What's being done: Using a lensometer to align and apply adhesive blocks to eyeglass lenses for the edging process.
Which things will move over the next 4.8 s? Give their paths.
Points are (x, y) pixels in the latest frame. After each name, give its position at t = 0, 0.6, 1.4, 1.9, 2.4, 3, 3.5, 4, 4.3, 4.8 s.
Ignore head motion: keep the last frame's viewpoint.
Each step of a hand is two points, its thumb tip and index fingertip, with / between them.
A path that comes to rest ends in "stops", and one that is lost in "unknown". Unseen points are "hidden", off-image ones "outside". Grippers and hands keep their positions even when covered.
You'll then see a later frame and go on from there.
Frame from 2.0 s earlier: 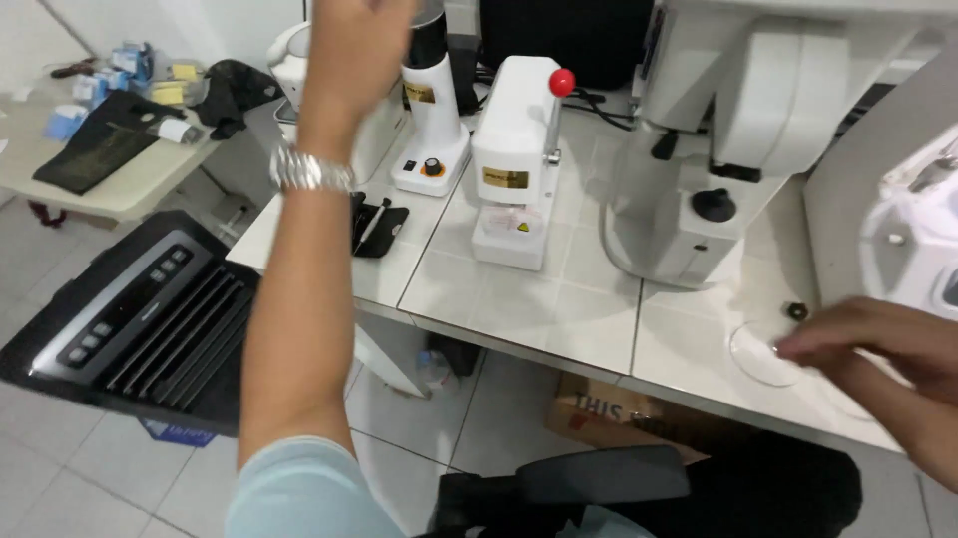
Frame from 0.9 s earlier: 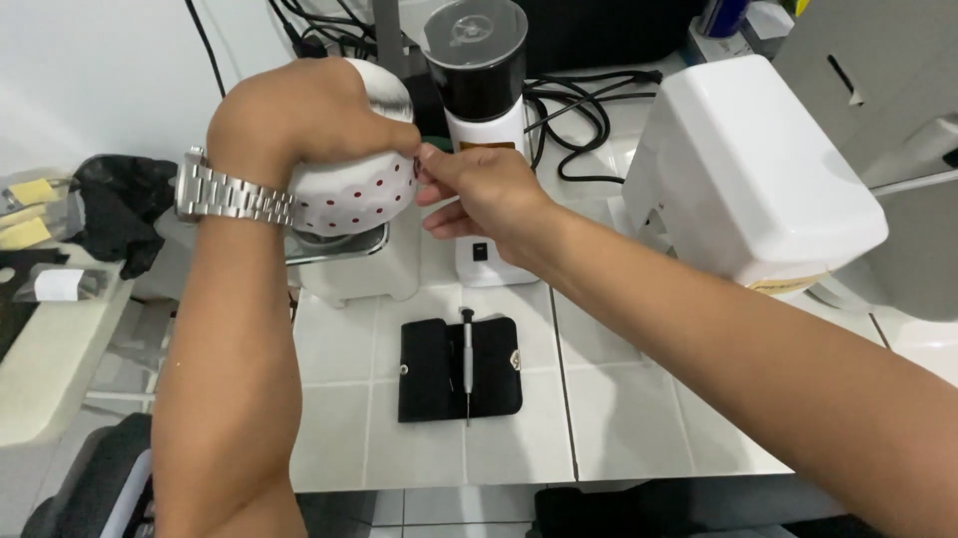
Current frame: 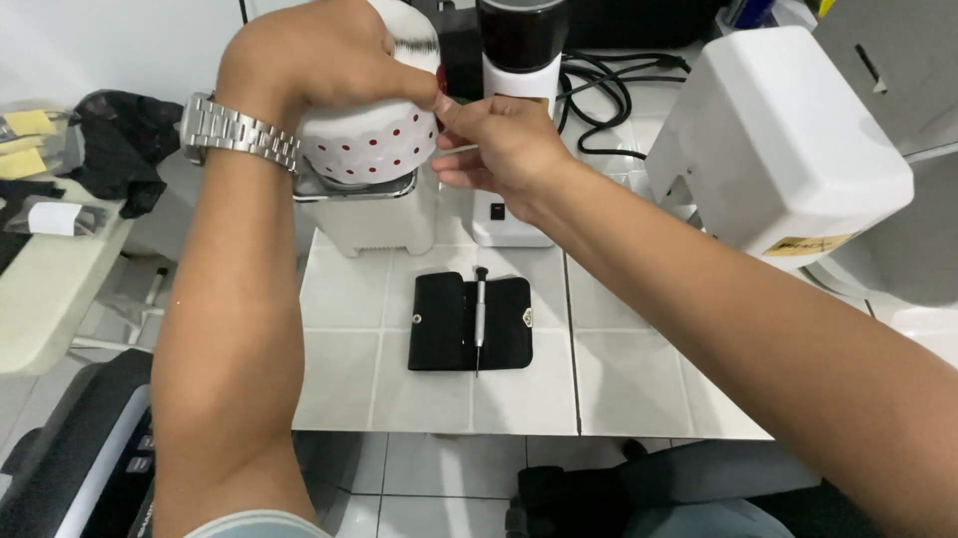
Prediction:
small adhesive pad: hidden (439, 94) (445, 97) outside outside outside outside outside outside outside
left hand: (442, 104)/(349, 76) (424, 107)/(345, 67) (437, 113)/(355, 67) outside outside outside outside outside outside outside
right hand: (436, 100)/(450, 127) (441, 107)/(444, 132) (454, 117)/(464, 133) outside outside outside outside outside outside outside

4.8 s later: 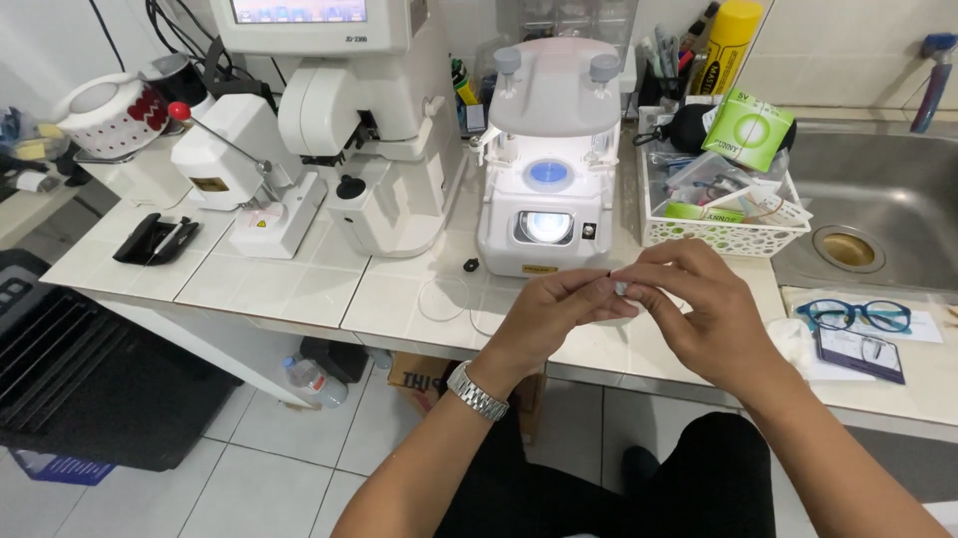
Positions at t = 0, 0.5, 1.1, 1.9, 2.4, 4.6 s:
small black lens block: (617, 285) hidden hidden (479, 170) stops
small adhesive pad: (621, 288) hidden hidden (481, 167) stops
left hand: (610, 279)/(627, 276) (474, 186)/(492, 198) (480, 126)/(468, 176) (482, 182)/(481, 180) (485, 182)/(485, 183) (562, 313)/(560, 290)
right hand: (631, 286)/(620, 272) (632, 281)/(614, 268) (636, 299)/(616, 292) (651, 316)/(637, 308) (648, 317)/(633, 310) (851, 271)/(834, 265)

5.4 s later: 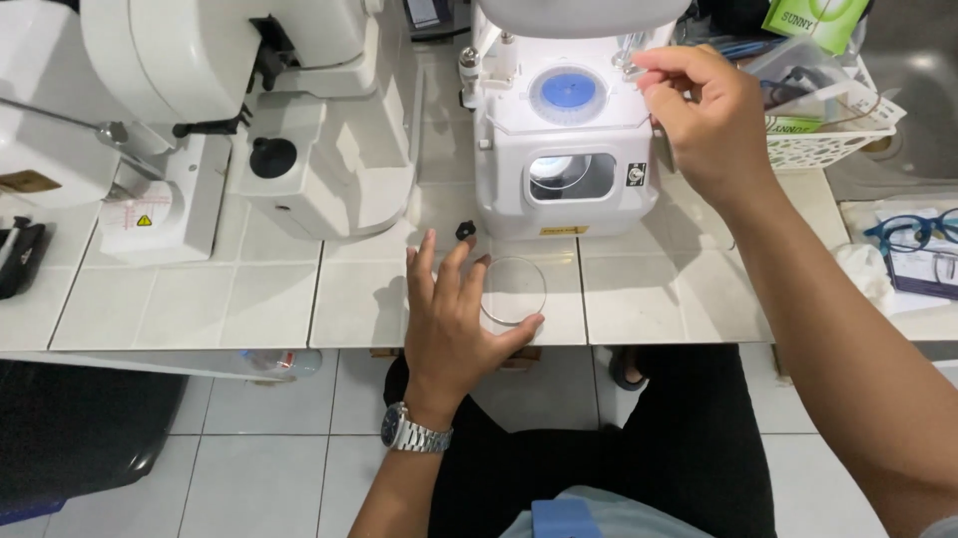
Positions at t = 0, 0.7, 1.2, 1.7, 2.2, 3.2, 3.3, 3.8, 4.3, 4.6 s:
blue oval lens template: (567, 91) (567, 91) (567, 91) (567, 91) (567, 91) (567, 91) (567, 91) (555, 96) (608, 281) (616, 281)
clear round lens: (512, 291) (512, 291) (512, 291) (512, 291) (512, 291) (512, 291) (512, 291) (514, 292) (514, 299) (585, 289)
left hand: (541, 315)/(483, 266) (544, 308)/(483, 272) (548, 304)/(483, 266) (546, 302)/(488, 260) (545, 303)/(488, 260) (545, 302)/(489, 262) (546, 301)/(489, 263) (544, 305)/(484, 268) (551, 315)/(493, 267) (624, 316)/(566, 261)
right hand: (655, 88)/(633, 65) (671, 106)/(659, 76) (675, 114)/(665, 82) (667, 128)/(664, 92) (662, 132)/(665, 94) (663, 130)/(665, 93) (663, 128)/(665, 91) (571, 139)/(565, 92) (626, 296)/(616, 283) (668, 283)/(658, 251)

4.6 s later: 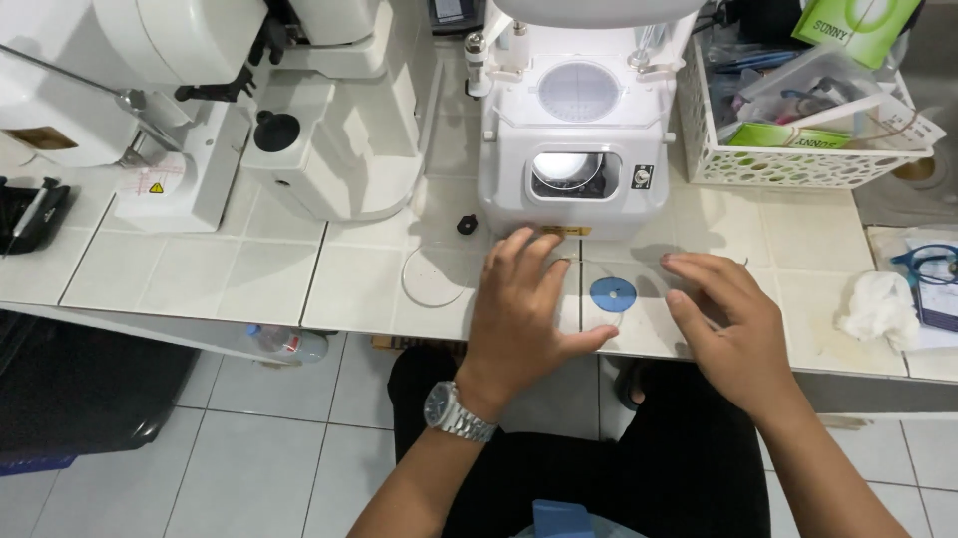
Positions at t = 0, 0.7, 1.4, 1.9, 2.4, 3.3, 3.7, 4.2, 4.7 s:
clear round lens: (581, 299) (618, 294) (635, 308) (588, 104) (593, 101) stops
left hand: (618, 330)/(562, 268) (596, 302)/(592, 251) (558, 271)/(568, 250) (525, 164)/(520, 114) (532, 144)/(542, 102) (531, 149)/(546, 93) stops
right hand: (669, 300)/(661, 266) (607, 330)/(637, 268) (618, 334)/(653, 261) (580, 156)/(623, 77) (659, 118)/(655, 98) (669, 126)/(662, 97) stops

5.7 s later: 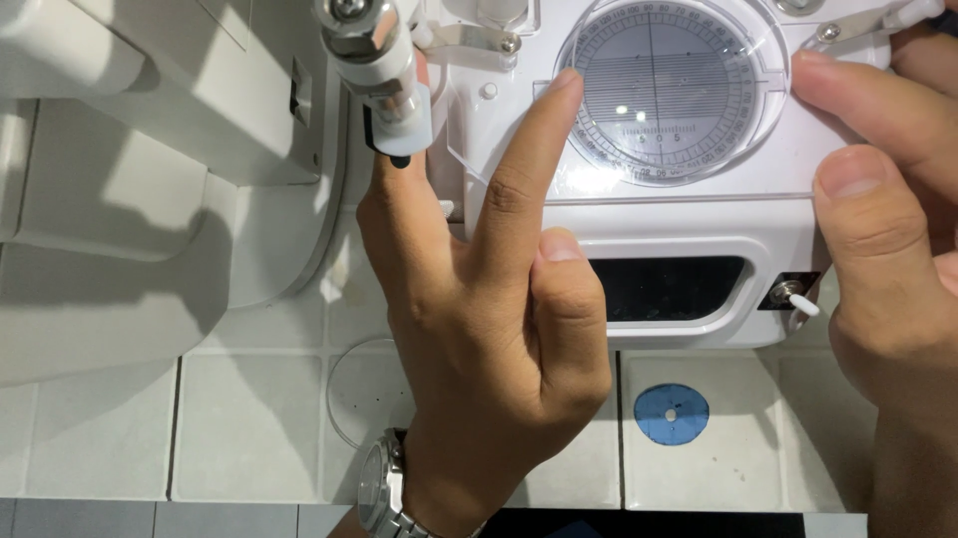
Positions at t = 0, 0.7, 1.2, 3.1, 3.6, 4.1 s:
small black lens block: (397, 146) (397, 146) (397, 146) (397, 146) (397, 146) (691, 83)
small adhesive pad: (401, 134) (401, 134) (401, 134) (401, 134) (401, 134) (693, 71)
white blocker swing arm with metal tip: (364, 33) (364, 33) (364, 33) (364, 33) (364, 33) (702, 13)
left hand: (542, 248)/(572, 92) (542, 249)/(568, 88) (542, 247)/(565, 86) (532, 278)/(512, 138) (343, 275)/(391, 171) unknown
right hand: (847, 168)/(815, 72) (848, 165)/(811, 71) (844, 162)/(807, 70) outside unknown

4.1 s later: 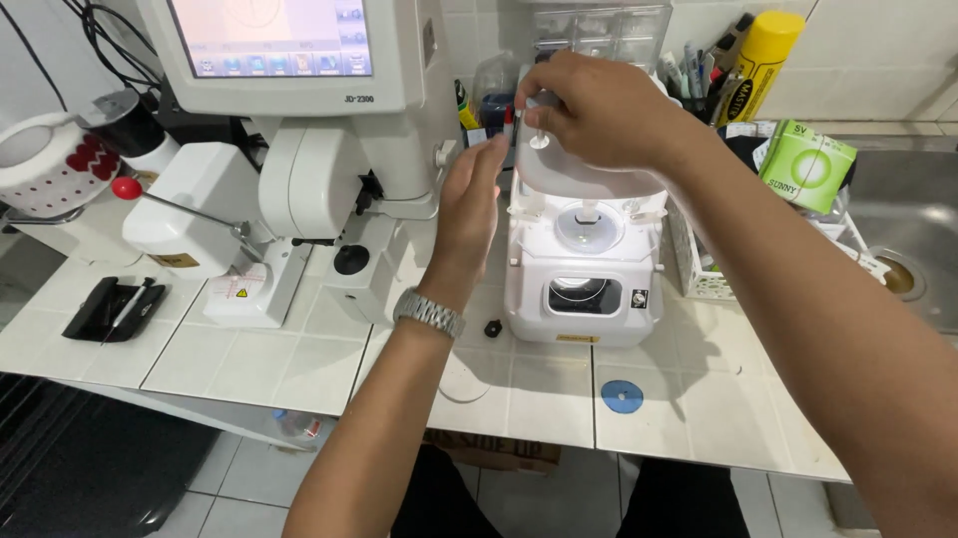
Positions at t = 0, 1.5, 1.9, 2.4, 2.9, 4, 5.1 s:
blue oval lens template: (621, 396) (621, 396) (621, 396) (621, 396) (621, 396) (583, 368) (588, 229)
clear round lens: (590, 227) (590, 227) (518, 243) (520, 245) (507, 272) hidden (679, 398)
small black lens block: (587, 224) (575, 231) (522, 235) (522, 236) (506, 260) hidden (678, 402)
small adhesive pad: (587, 221) (575, 228) (524, 232) (523, 234) (507, 257) hidden (676, 400)
white blocker swing arm with metal tip: (587, 208) (576, 207) (520, 211) stops
left hand: (499, 140)/(510, 136) (493, 188)/(500, 206) (516, 215)/(524, 234) (524, 225)/(520, 237) (507, 249)/(509, 268) (565, 362)/(574, 365) (540, 261)/(561, 232)
right hand: (530, 111)/(527, 106) (524, 124)/(535, 109) (569, 157)/(580, 158) (532, 237)/(523, 262) (513, 264)/(518, 281) (634, 372)/(642, 348) (640, 241)/(632, 225)

